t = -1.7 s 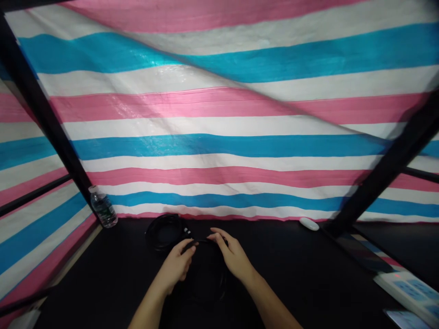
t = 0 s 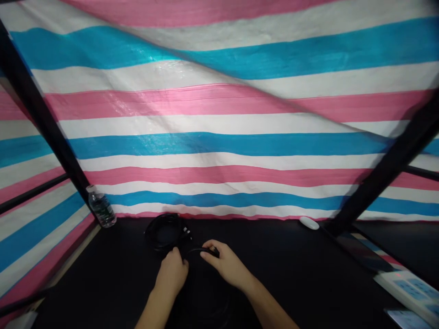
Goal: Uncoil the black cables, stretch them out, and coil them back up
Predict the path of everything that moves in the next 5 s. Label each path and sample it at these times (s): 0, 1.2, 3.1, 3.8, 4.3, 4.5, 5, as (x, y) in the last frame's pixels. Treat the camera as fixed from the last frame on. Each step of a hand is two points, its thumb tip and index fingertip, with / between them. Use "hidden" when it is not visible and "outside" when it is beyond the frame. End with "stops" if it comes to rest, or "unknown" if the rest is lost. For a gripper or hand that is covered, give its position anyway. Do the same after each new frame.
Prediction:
black USB cable: (204, 279) (203, 258) (196, 238) (167, 227) (165, 230) (166, 229) (179, 234)
thick black cable coil: (165, 232) (165, 232) (165, 232) (165, 232) (165, 232) (164, 234) (177, 240)
left hand: (184, 261)/(184, 258) (192, 242)/(184, 258) (180, 233)/(180, 246) (161, 237)/(159, 252) (152, 231)/(145, 238) (155, 227)/(150, 219) (167, 236)/(162, 223)
right hand: (202, 253)/(201, 252) (212, 235)/(220, 247) (213, 233)/(211, 238) (179, 213)/(180, 213) (176, 218)/(180, 211) (176, 217)/(180, 212) (188, 225)/(190, 216)

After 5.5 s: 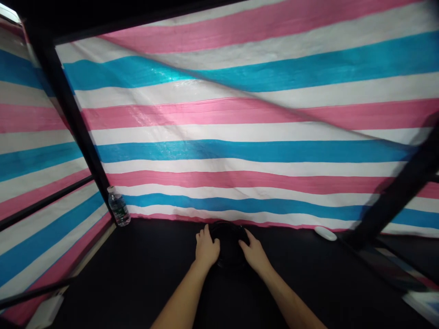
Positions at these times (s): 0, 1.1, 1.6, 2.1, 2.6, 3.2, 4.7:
black USB cable: (228, 241) (231, 243) (230, 242) (230, 241) (232, 242) (236, 239) (196, 218)
left hand: (216, 240)/(206, 225) (225, 266)/(210, 233) (219, 261)/(210, 241) (219, 259)/(210, 240) (221, 259)/(211, 241) (218, 257)/(212, 241) (173, 223)/(174, 242)
right hand: (240, 239)/(237, 227) (246, 239)/(247, 231) (248, 240)/(252, 237) (250, 242)/(251, 234) (252, 241)/(255, 231) (256, 235)/(265, 225) (261, 230)/(259, 231)

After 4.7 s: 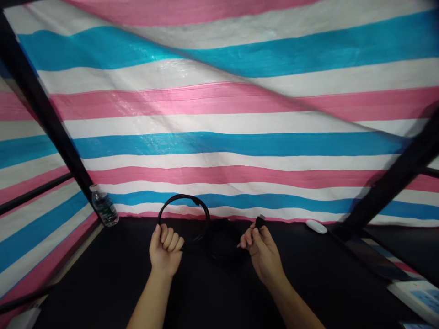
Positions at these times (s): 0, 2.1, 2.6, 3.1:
black USB cable: (187, 218) (218, 283) (256, 253) (265, 220)
left hand: (161, 224)/(162, 244) (198, 302)/(187, 257) (171, 279)/(151, 305) (128, 264)/(114, 289)

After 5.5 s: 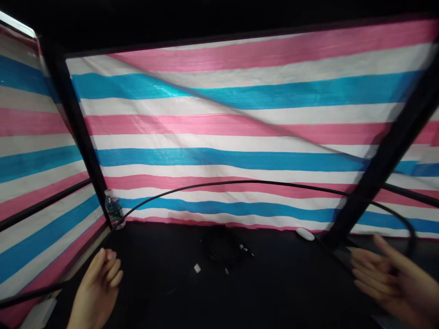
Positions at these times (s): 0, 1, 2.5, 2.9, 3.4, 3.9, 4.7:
black USB cable: (244, 182) (219, 192) (217, 223) (202, 206) (200, 260) (196, 247) (200, 247)
left hand: (111, 248)/(105, 263) (146, 257)/(145, 265) (129, 244)/(126, 257) (160, 224)/(161, 232) (188, 239)/(192, 242) (182, 231)/(185, 239) (194, 239)/(195, 250)

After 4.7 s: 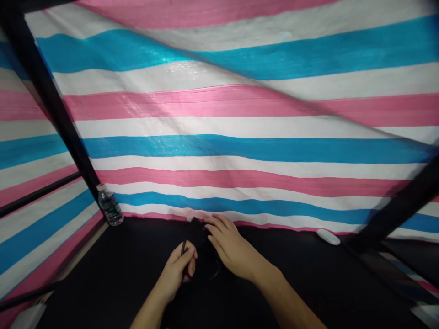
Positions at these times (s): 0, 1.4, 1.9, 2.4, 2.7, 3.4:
black USB cable: (202, 254) (199, 260) (198, 283) (190, 293) (178, 316) (197, 296)
left hand: (194, 245)/(196, 257) (180, 284)/(183, 285) (170, 259)/(170, 250) (187, 294)/(187, 266) (178, 292)/(178, 270) (154, 286)/(153, 283)
right hand: (210, 237)/(199, 229) (217, 235)/(216, 237) (222, 259)/(216, 263) (196, 274)/(189, 250) (186, 276)/(189, 289) (226, 264)/(227, 278)

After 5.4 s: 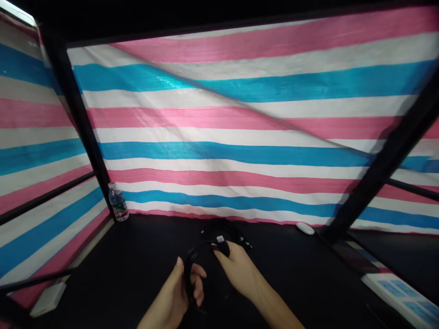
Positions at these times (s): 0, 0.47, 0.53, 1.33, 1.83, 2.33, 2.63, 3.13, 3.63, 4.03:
black USB cable: (208, 276) (204, 281) (202, 278) (168, 235) (170, 232) stops
left hand: (186, 259)/(205, 278) (192, 261)/(183, 279) (189, 259)/(182, 274) (159, 231)/(152, 227) (171, 240)/(172, 232) (174, 248)/(175, 243) (178, 243)/(178, 241) (168, 238)/(168, 232) (173, 237)/(174, 236) (175, 245)/(178, 245)
right hand: (210, 247)/(212, 256) (206, 251)/(217, 264) (207, 247)/(213, 260) (178, 224)/(182, 214) (178, 239)/(172, 229) (236, 248)/(233, 247) (240, 244)/(238, 242) (226, 249)/(223, 241) (224, 253)/(222, 248) (226, 249)/(222, 248)

